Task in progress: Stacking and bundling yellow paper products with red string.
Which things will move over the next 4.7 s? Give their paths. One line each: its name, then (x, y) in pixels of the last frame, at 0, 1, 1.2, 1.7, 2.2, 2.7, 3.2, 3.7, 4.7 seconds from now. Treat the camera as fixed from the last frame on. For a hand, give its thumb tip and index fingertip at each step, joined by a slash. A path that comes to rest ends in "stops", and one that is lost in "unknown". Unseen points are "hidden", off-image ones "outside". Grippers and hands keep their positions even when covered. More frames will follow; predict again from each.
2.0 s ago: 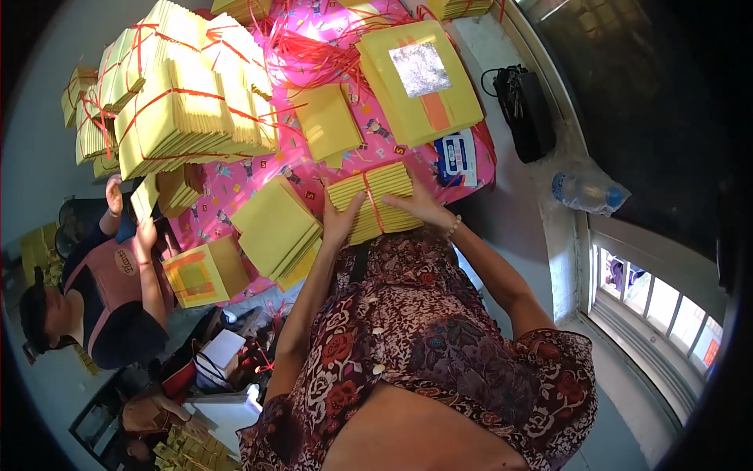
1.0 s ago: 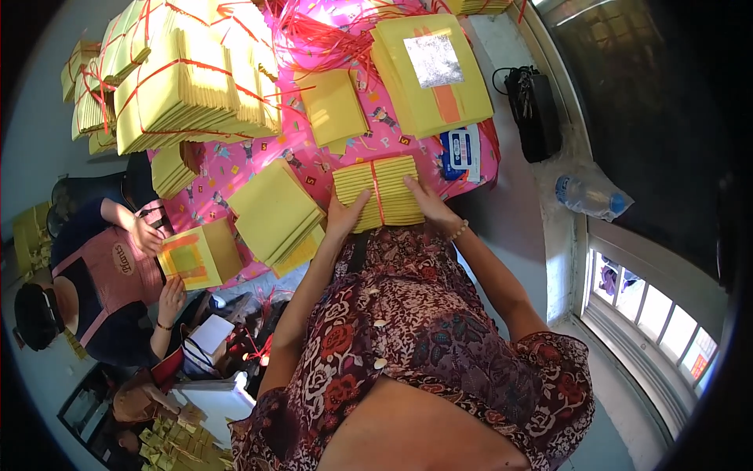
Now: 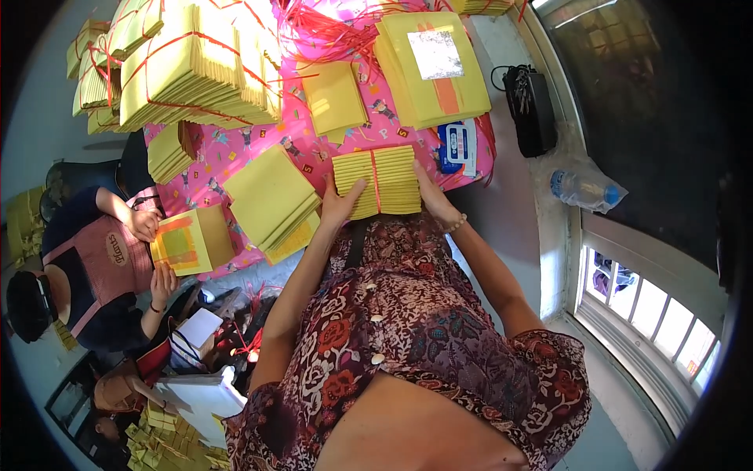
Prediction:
large yellow paper bundle tied with red string: (376, 183) (375, 181) (376, 181) (391, 179) (267, 98) (76, 48) outside (150, 10) (132, 23)
left hand: (362, 179)/(347, 166) (345, 161)/(331, 155) (346, 161)/(331, 156) (369, 175)/(343, 160) (158, 179)/(201, 123) (44, 97)/(72, 52) (112, 1)/(139, 19) (100, 38)/(123, 32) (375, 189)/(376, 177)
right hand: (412, 164)/(398, 162) (405, 153)/(404, 142) (409, 152)/(406, 142) (426, 178)/(422, 160) (354, 143)/(374, 48) (265, 19)/outside (382, 169)/(376, 159) (373, 167)/(370, 157) outside

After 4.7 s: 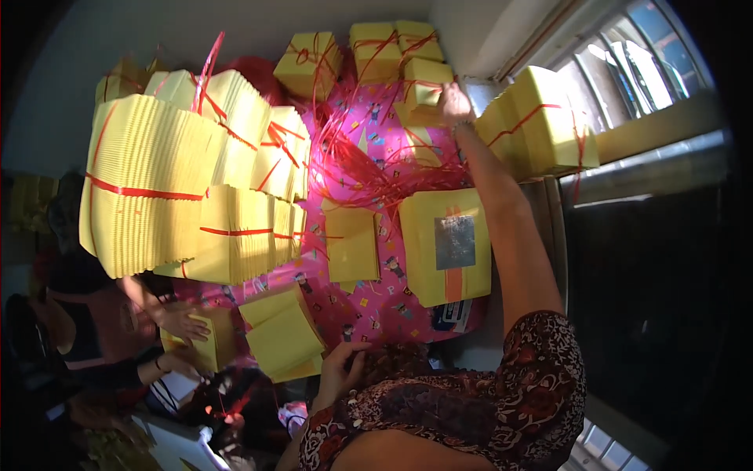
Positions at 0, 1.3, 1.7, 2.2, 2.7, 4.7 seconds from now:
small stack of folded yellow paper: (426, 88) (359, 239) (358, 263) (360, 258) stops
red tying string: (426, 84) hidden (354, 271) (362, 272) (404, 303) (432, 238)
left hand: (361, 352)/(364, 342) (346, 363)/(351, 354) (356, 340)/(360, 328) (356, 288)/(352, 269) (360, 285)/(358, 264) (305, 261)/(303, 250)
right hand: (443, 95)/(442, 84) (383, 206)/(383, 196) (367, 263)/(369, 255) (375, 277)/(390, 274) (407, 288)/(412, 301) (461, 220)/(463, 207)

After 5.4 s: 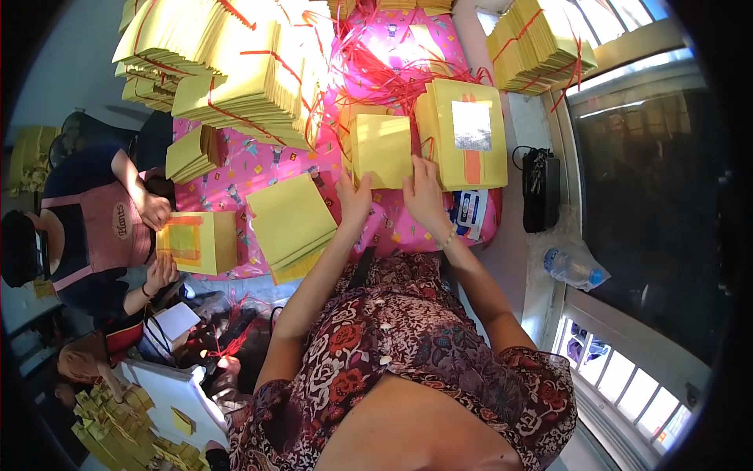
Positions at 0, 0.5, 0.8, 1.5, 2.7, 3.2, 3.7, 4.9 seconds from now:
left hand: (363, 174)/(351, 165) (363, 199)/(362, 182) (369, 200)/(357, 180) (372, 191)/(367, 178) (375, 192)/(368, 183) (383, 196)/(377, 181) stops
right hand: (405, 180)/(416, 156) (386, 196)/(388, 153) (390, 188)/(389, 151) (401, 182)/(403, 146) (385, 185)/(399, 148) (386, 184)/(400, 150) (392, 181)/(402, 149) unknown

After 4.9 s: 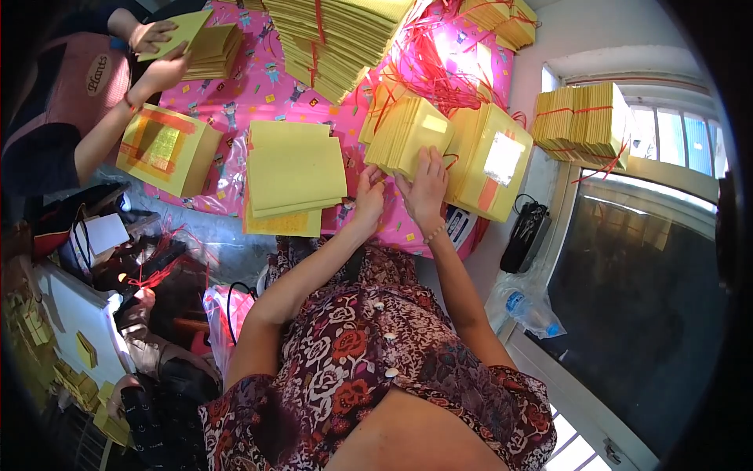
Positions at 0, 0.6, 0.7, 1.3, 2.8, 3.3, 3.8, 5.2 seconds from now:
thin batch of folded yellow paper: hidden hidden hidden hidden (426, 165) (411, 195) (413, 202) (381, 207)
left hand: (381, 185)/(376, 164) (379, 184)/(374, 163) (378, 183)/(373, 163) (376, 158)/(380, 162) (403, 192)/(383, 167) (381, 220)/(372, 190) (378, 225)/(374, 192) (360, 216)/(364, 211)

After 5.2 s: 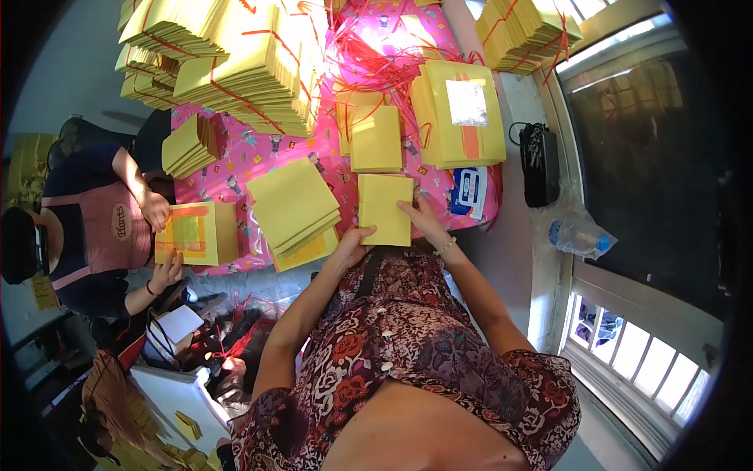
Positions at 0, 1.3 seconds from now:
left hand: (374, 226)/(379, 219) (357, 242)/(345, 227)
right hand: (398, 200)/(401, 192) (324, 182)/(333, 180)

